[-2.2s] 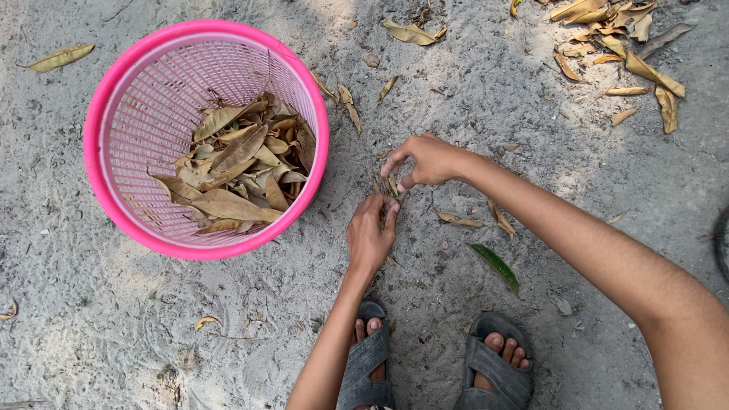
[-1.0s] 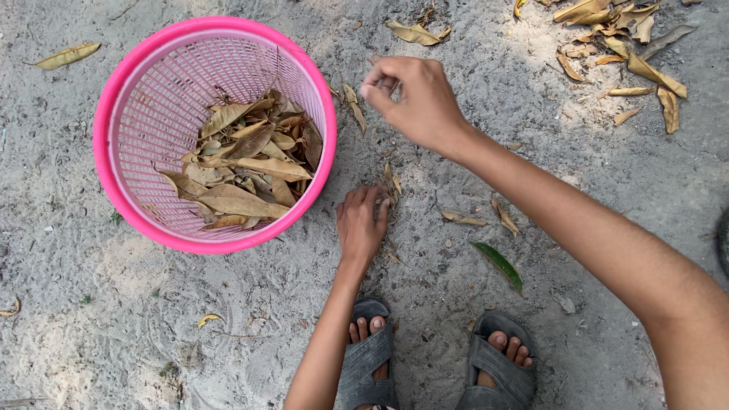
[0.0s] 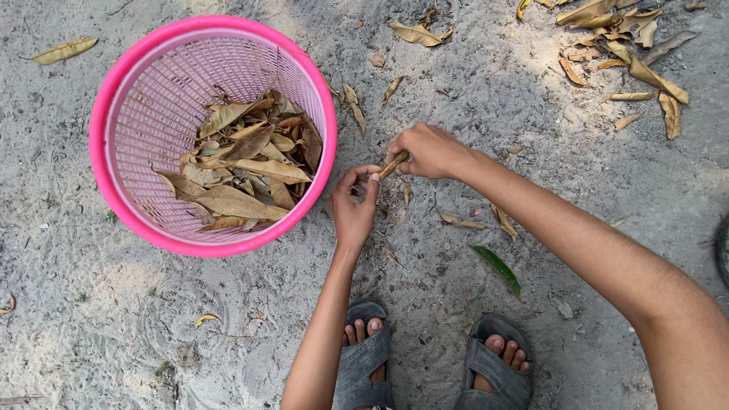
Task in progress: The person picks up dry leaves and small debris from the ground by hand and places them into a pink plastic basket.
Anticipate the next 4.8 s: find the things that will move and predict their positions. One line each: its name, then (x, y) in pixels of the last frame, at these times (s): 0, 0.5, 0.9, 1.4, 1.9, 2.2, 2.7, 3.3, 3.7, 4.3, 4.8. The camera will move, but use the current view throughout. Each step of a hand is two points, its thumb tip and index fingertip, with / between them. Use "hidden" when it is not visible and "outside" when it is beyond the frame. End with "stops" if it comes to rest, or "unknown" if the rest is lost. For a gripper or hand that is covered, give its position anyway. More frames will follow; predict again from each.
curled brown dry leaf: (393, 165) (355, 53) hidden hidden hidden hidden hidden hidden hidden hidden hidden
narrow brown dry leaf: (503, 221) (503, 221) (492, 207) (481, 194) (474, 184) (423, 116) hidden hidden hidden hidden hidden
long dark green leaf: (498, 268) (498, 268) (498, 268) (498, 268) (498, 268) (498, 268) (498, 268) (498, 268) (482, 251) (354, 75) (261, 113)
left hand: (376, 176)/(376, 169) (381, 193)/(380, 186) (394, 209)/(395, 199) (412, 219)/(414, 208) (414, 226)/(415, 213) (408, 219)/(409, 205) (410, 219)/(413, 206) (429, 230)/(433, 217) (427, 236)/(430, 223) (422, 226)/(424, 216) (420, 227)/(423, 215)
right hand: (403, 173)/(392, 163) (365, 53)/(358, 50) (306, 120)/(286, 87) (476, 201)/(475, 195) (472, 199)/(486, 198) (411, 105)/(425, 124) (310, 139)/(293, 106) (462, 230)/(475, 218) (461, 230)/(464, 229) (340, 75)/(340, 63) (430, 140)/(439, 145)

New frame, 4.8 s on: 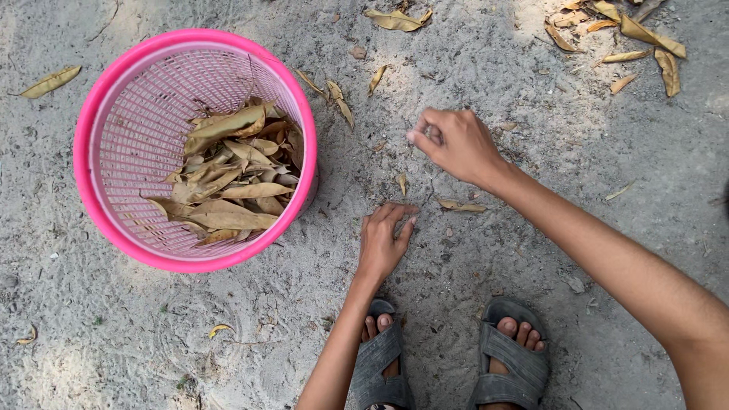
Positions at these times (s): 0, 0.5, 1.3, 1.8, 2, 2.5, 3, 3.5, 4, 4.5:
pink plastic basket: (195, 150) (195, 150) (195, 150) (195, 150) (195, 150) (195, 150) (195, 150) (195, 150) (195, 150) (213, 150)
slim tan dry leaf: (461, 206) (439, 207) (425, 159) (433, 95) (335, 72) (193, 113) (193, 113) (193, 113) (193, 113) hidden
small tan leaf scrap: (402, 183) (402, 183) (402, 183) (402, 183) (402, 183) (402, 183) (402, 183) (379, 86) hidden hidden
left hand: (413, 221)/(415, 210) (414, 222)/(416, 212) (413, 225)/(415, 214) (413, 227)/(414, 218) (412, 228)/(413, 217) (406, 224)/(407, 213) (399, 225)/(398, 215) (398, 223)/(397, 215) (391, 227)/(390, 215) (400, 221)/(397, 209)
right hand: (414, 134)/(425, 139) (440, 209)/(441, 197) (435, 141)/(432, 138) (436, 112)/(424, 105) (364, 79)/(355, 71) (316, 71)/(309, 59) (425, 191)/(407, 189) (389, 111)/(394, 112) (319, 127)/(328, 61) (344, 132)/(347, 138)

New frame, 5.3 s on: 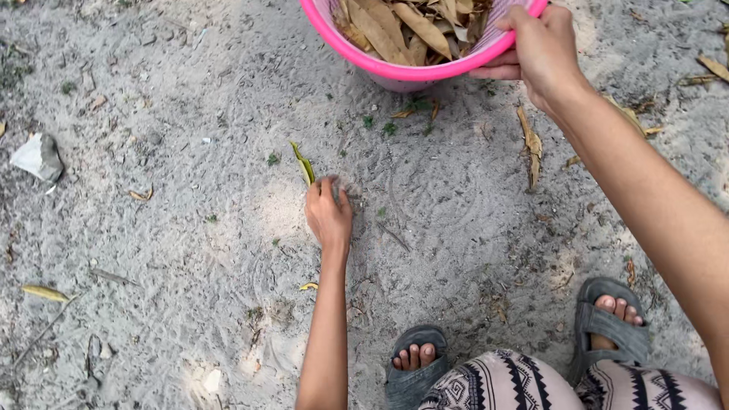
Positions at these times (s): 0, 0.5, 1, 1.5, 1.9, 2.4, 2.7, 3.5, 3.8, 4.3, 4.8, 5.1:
pink plastic basket: (419, 23) (419, 45) (439, 38) outside outside outside stops
yellow-green leaf: (303, 163) (298, 168) (406, 20) outside stops
long thin dry leaf: (527, 129) (527, 129) (527, 129) (527, 129) (527, 129) (473, 116) (450, 78) hidden hidden hidden hidden hidden
pointed tan leaf piece: (534, 170) (534, 170) (534, 170) (534, 170) (534, 170) (534, 170) (534, 170) (505, 127) (510, 116) outside hidden hidden
small thin yellow-brown leaf: (573, 161) (573, 161) (573, 161) (573, 161) (573, 161) (573, 161) (573, 161) (573, 161) (573, 161) (573, 161) (573, 161) (527, 158)
left hand: (341, 189)/(333, 174) (318, 184)/(311, 172) (440, 56)/(413, 11) (378, 119)/(371, 84) (423, 187)/(438, 165) (438, 189)/(441, 180) (440, 186)/(443, 177) (478, 189)/(478, 178) (480, 191)/(481, 178) (485, 191)/(484, 178) (489, 192)/(490, 177) (494, 195)/(498, 181)
right hand: (511, 16)/(497, 32) (500, 46)/(488, 59) (518, 44)/(503, 53) (589, 24)/(579, 32) (620, 18)/(601, 24) (478, 134)/(487, 125) (474, 95)/(474, 82) (497, 108)/(515, 103) (507, 132)/(517, 127) outside (524, 92)/(528, 93) (548, 152)/(544, 143)

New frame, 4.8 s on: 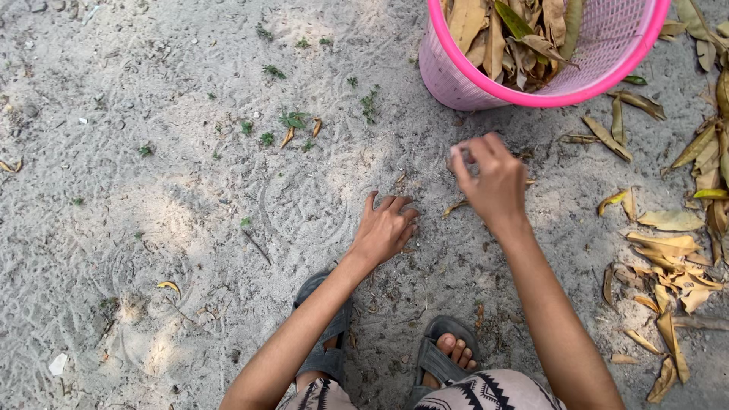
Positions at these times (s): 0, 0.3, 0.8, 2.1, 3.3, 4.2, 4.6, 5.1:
small thin yellow-brown leaf: (453, 207) (446, 202) (499, 61) (567, 60) stops
small green weed sprig: (370, 106) (370, 106) (370, 106) (370, 106) hidden (356, 110) (336, 63) (385, 51)
left hand: (411, 227)/(414, 214) (415, 231)/(421, 219) (421, 233)/(428, 219) (410, 231)/(415, 218) (350, 206)/(352, 194) (320, 195)/(321, 184) (322, 196)/(322, 183) (359, 196)/(361, 182)
right hand: (458, 149)/(460, 150) (463, 202)/(462, 193) (522, 75)/(523, 63) (495, 182)/(499, 172) (373, 127)/(377, 115) (371, 112)/(370, 115) (344, 58)/(341, 55) (458, 22)/(459, 18)

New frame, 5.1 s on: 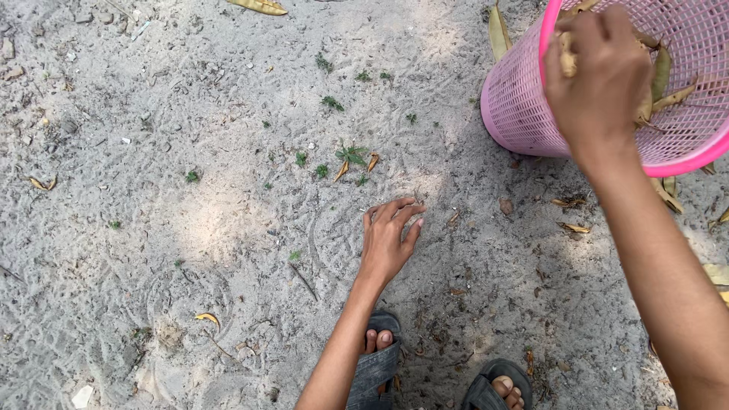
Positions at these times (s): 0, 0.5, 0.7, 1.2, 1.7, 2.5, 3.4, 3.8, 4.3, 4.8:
small green weed sprig: (483, 76) (552, 66) (552, 66) (552, 66) (552, 66) hidden hidden hidden hidden hidden
leafy green weed tuft: (352, 154) (352, 154) (352, 154) (352, 154) (352, 154) (352, 154) (352, 154) (335, 160) (337, 159) (393, 133)
small orange dry leaf: (342, 170) (342, 170) (342, 170) (342, 170) (342, 170) (342, 170) (329, 157) (324, 153) (323, 148) (372, 86)
left hand: (419, 223)/(421, 209) (387, 229)/(388, 216) (378, 226)/(378, 214) (368, 223)/(369, 211) (366, 224)/(366, 210) (386, 227)/(388, 213) (318, 224)/(317, 211) (315, 225)/(313, 210) (316, 225)/(313, 212) (348, 222)/(348, 208)
right hand: (565, 49)/(568, 44) (424, 131)/(430, 124) (421, 125)/(422, 122) (410, 108)/(405, 100) (385, 118)/(396, 112) (551, 47)/(548, 31) (327, 177)/(321, 173) (353, 148)/(349, 147) (350, 150)/(352, 152) (383, 107)/(386, 102)

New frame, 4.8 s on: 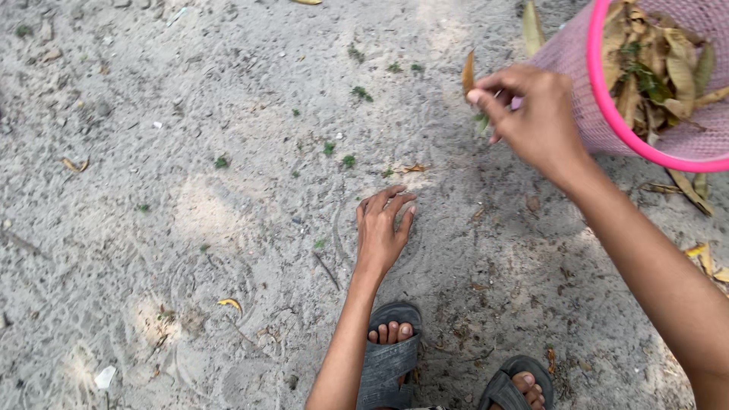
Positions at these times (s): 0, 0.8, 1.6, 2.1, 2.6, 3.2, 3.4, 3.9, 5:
leafy green weed tuft: (483, 123) (635, 77) hidden hidden hidden hidden hidden hidden hidden
small orange dry leaf: (468, 73) (649, 45) hidden hidden hidden hidden hidden hidden hidden
small curled orange-brown leaf: (412, 169) (412, 169) (386, 162) (370, 158) (384, 167) (394, 172) (388, 161) hidden hidden
left hand: (412, 210)/(413, 197) (397, 209)/(396, 197) (333, 223)/(331, 213) (303, 251)/(296, 243) (316, 236)/(314, 228) (345, 221)/(345, 213) (340, 214)/(343, 207) (375, 195)/(381, 186) (368, 162)/(357, 154)
right hand: (478, 95)/(479, 91) (453, 143)/(459, 140) (404, 161)/(396, 163) (382, 155)/(381, 152) (403, 155)/(400, 153) (416, 170)/(407, 171) (393, 162)/(398, 159) (563, 69)/(562, 62) (436, 134)/(448, 137)

